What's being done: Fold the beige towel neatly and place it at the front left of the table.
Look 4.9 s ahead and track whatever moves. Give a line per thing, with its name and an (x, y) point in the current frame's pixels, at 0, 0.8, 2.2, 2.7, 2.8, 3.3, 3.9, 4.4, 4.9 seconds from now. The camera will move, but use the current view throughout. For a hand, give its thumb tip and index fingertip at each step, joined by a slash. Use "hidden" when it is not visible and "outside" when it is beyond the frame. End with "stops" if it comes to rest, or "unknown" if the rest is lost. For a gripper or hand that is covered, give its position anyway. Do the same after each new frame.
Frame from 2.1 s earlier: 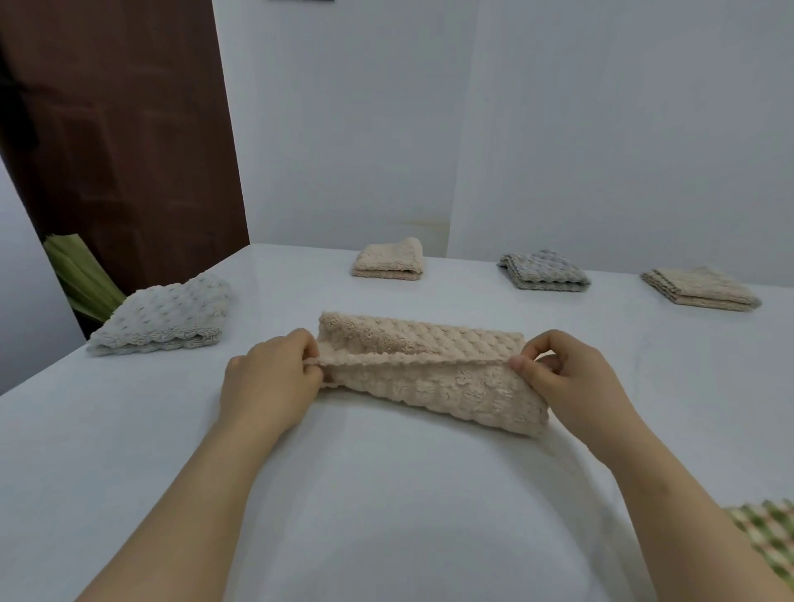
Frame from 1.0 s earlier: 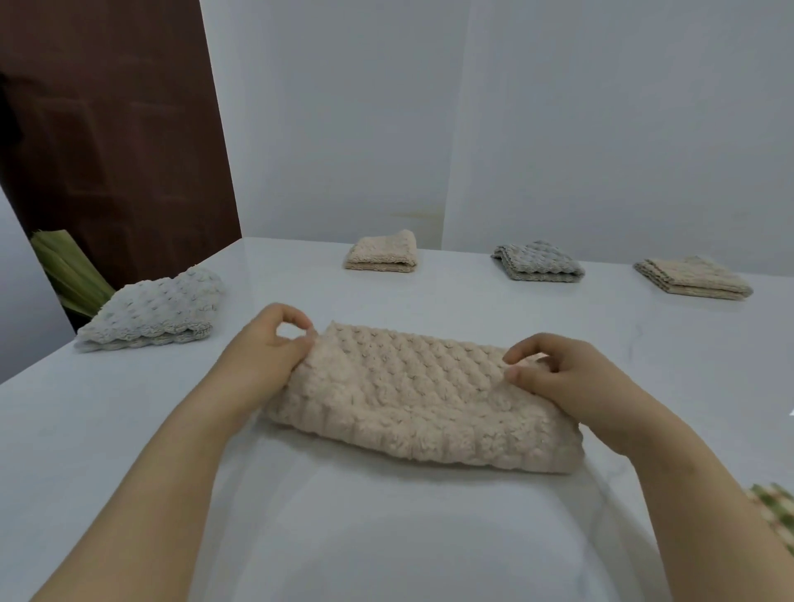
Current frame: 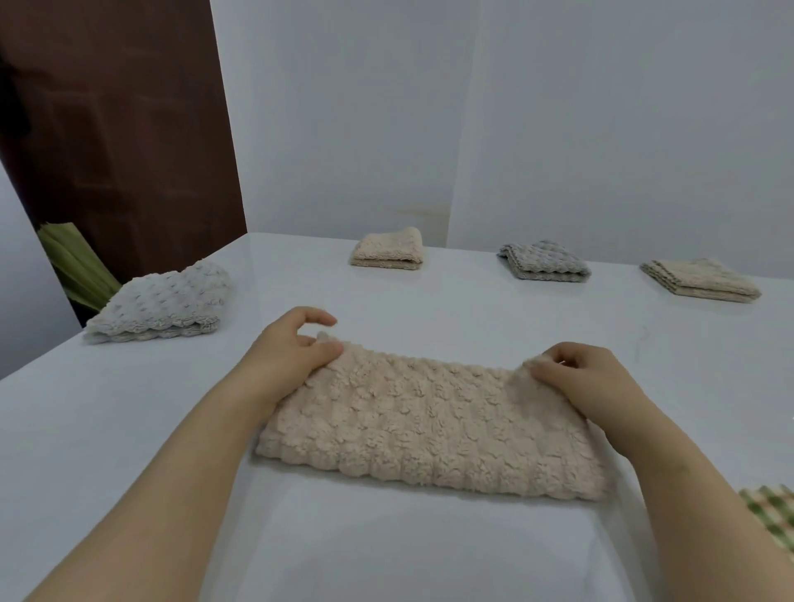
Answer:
beige textured towel: (432, 422) (432, 412) (441, 407) (443, 383) (437, 385) (448, 374) (475, 376) (480, 370) (419, 361)
left hand: (344, 338)/(343, 321) (336, 339)/(330, 338) (346, 359)/(359, 345) (397, 351)/(396, 309) (417, 384)/(418, 347) (450, 390)/(450, 355) (447, 362)/(426, 319) (414, 344)/(425, 343) (392, 332)/(407, 334)
right hand: (526, 360)/(533, 377) (534, 360)/(529, 367) (519, 385)/(546, 336) (524, 378)/(563, 353) (518, 384)/(552, 394) (561, 332)/(576, 340) (562, 349)/(572, 345) (532, 306)/(517, 292) (420, 402)/(412, 349)

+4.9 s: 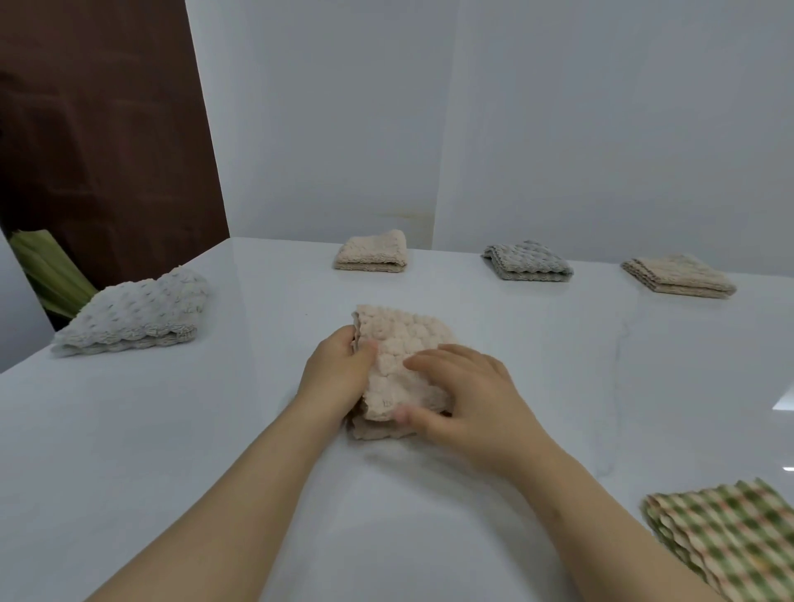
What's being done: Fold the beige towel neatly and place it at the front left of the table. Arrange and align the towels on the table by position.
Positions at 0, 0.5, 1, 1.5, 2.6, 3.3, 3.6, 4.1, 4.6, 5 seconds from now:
beige textured towel: (399, 366) (415, 375) (404, 416) (378, 502) (306, 548) (293, 561) (279, 550) (313, 566) (298, 569) (298, 569)
green checkered towel: (732, 540) (732, 540) (732, 540) (732, 540) (732, 540) (732, 540) (732, 540) (732, 540) (732, 540) outside
left hand: (373, 336)/(388, 338) (397, 360)/(375, 326) (358, 407)/(352, 359) (316, 504)/(315, 436) (231, 563)/(193, 583) outside/(247, 523) (238, 496)/(248, 470) (315, 581)/(333, 485) (585, 509)/(581, 492) (740, 547)/(639, 491)
right hand: (399, 408)/(393, 353) (448, 364)/(466, 339) (451, 423)/(470, 388) (439, 537)/(450, 471) (372, 587)/(390, 563) outside/(344, 566) outside/(338, 519) (357, 563)/(374, 503) (675, 487)/(647, 479) outside

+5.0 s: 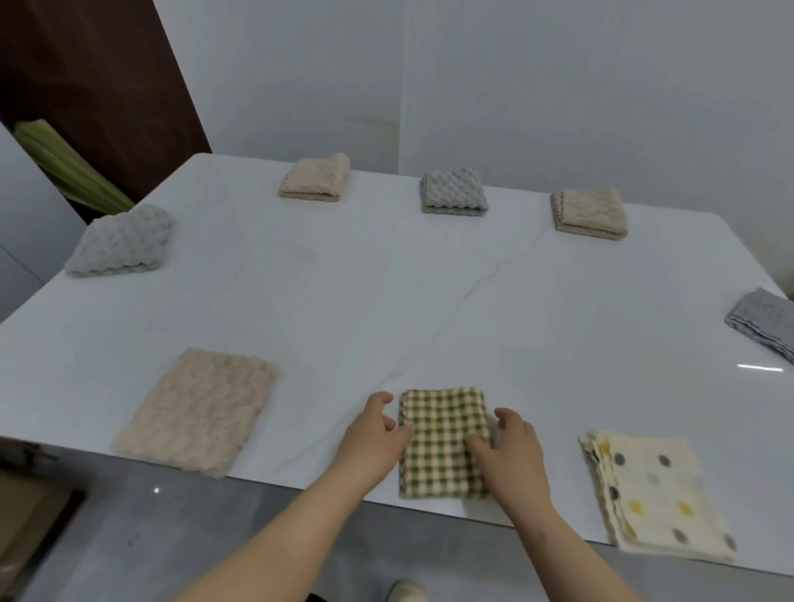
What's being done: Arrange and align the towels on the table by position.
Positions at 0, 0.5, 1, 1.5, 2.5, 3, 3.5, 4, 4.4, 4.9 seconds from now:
green checkered towel: (443, 442) (443, 439) (440, 448) (438, 449) (427, 450) stops
cream polka dot towel: (655, 493) (655, 493) (655, 493) (655, 493) (655, 493) (655, 493) (655, 493) (655, 493) (655, 493) (623, 486)
left hand: (413, 419)/(395, 389) (421, 417)/(413, 406) (412, 456)/(415, 451) (400, 454)/(405, 445) (384, 456)/(405, 447) (384, 459)/(405, 443) (435, 458)/(436, 410) (474, 423)/(481, 407) (603, 456)/(593, 438) (616, 488)/(624, 474)
right hand: (470, 433)/(492, 404) (464, 435)/(476, 437) (452, 476)/(451, 464) (461, 475)/(454, 435) (450, 474)/(439, 438) (451, 476)/(445, 435) (452, 440)/(454, 402) (495, 429)/(491, 413) (673, 436)/(657, 426) (692, 481)/(681, 436)

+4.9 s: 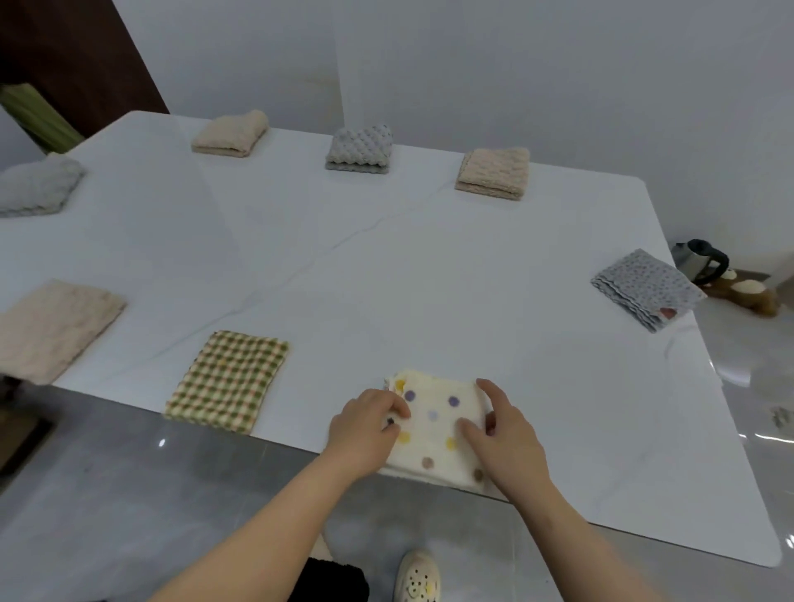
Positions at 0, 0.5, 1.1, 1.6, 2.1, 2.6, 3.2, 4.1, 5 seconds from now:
cream polka dot towel: (435, 427) (437, 425) (448, 415) (444, 417) (447, 423) (454, 433) (455, 432) (440, 436) (440, 436)
left hand: (392, 419)/(409, 409) (411, 433)/(388, 452) (413, 417)/(403, 431) (401, 437)/(398, 440) (408, 431)/(399, 421) (405, 443)/(408, 438) (410, 447)/(412, 445) (526, 390)/(525, 384) (653, 334)/(637, 325)
right hand: (461, 417)/(473, 378) (455, 437)/(465, 394) (466, 431)/(483, 393) (469, 432)/(492, 389) (482, 443)/(495, 402) (494, 462)/(509, 468) (498, 458)/(509, 465) (585, 405)/(578, 390) (695, 296)/(684, 295)

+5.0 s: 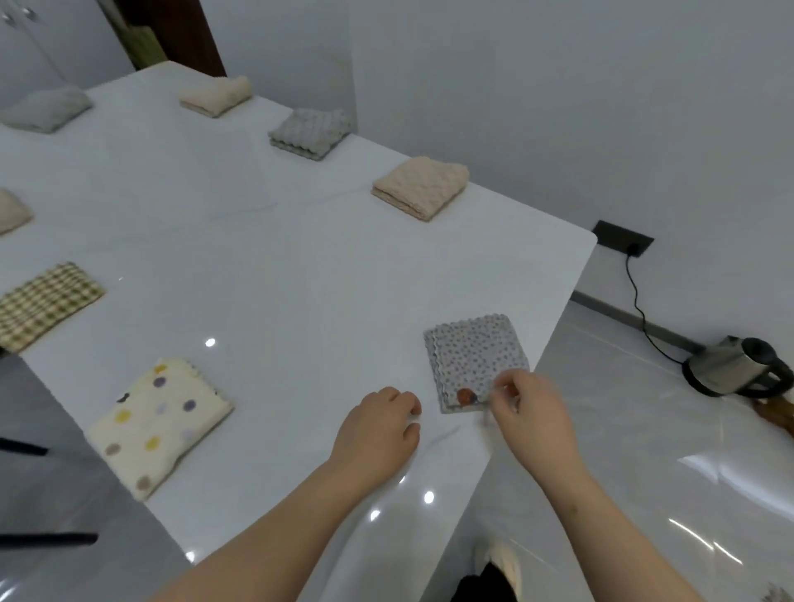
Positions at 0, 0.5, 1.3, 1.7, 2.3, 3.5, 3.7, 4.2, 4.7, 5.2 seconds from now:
gray speckled towel: (476, 360) (479, 363) (461, 363) (455, 363) (469, 371) (470, 375) (470, 375) (476, 369) (473, 362) (473, 362)
left hand: (414, 410)/(419, 395) (450, 372)/(432, 365) (425, 369)/(428, 375) (437, 386)/(429, 389) (472, 402)/(475, 402) (478, 409)/(480, 403) (478, 410)/(481, 402) (501, 376)/(466, 360) (520, 263)/(500, 249) (502, 194)/(486, 189)
right hand: (495, 387)/(491, 382) (512, 328)/(500, 300) (476, 325)/(470, 309) (480, 349)/(465, 326) (500, 358)/(514, 340) (507, 362)/(518, 350) (511, 363)/(521, 351) (515, 355)/(506, 339) (539, 263)/(520, 253) (533, 176)/(520, 177)

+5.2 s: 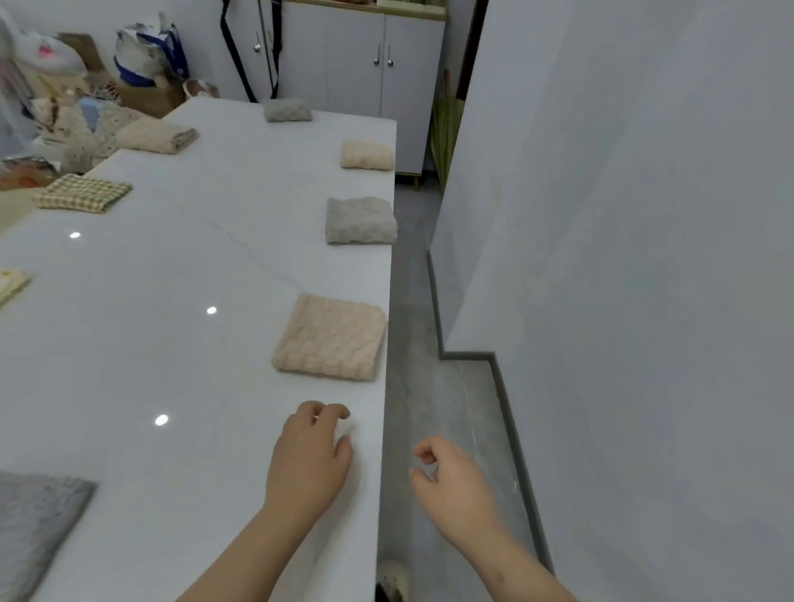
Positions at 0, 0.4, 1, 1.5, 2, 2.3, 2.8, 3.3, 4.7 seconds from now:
tan textured towel: (331, 336) (340, 332) (324, 315) (322, 312) (330, 319) (338, 317) (343, 321) (347, 321) (353, 310)
left hand: (341, 428)/(344, 403) (327, 334)/(294, 316) (302, 333)/(305, 345) (316, 326)/(295, 339) (340, 330)/(334, 351) (347, 331)/(293, 341) (364, 332)/(331, 339) (358, 346)/(333, 341) (334, 299)/(309, 297)
right hand: (412, 456)/(410, 439) (401, 352)/(396, 344) (370, 289)/(357, 274) (350, 301)/(332, 284) (352, 302)/(329, 289) (358, 295)/(333, 291) (368, 304)/(329, 290) (372, 306)/(349, 306) (347, 283)/(322, 279)

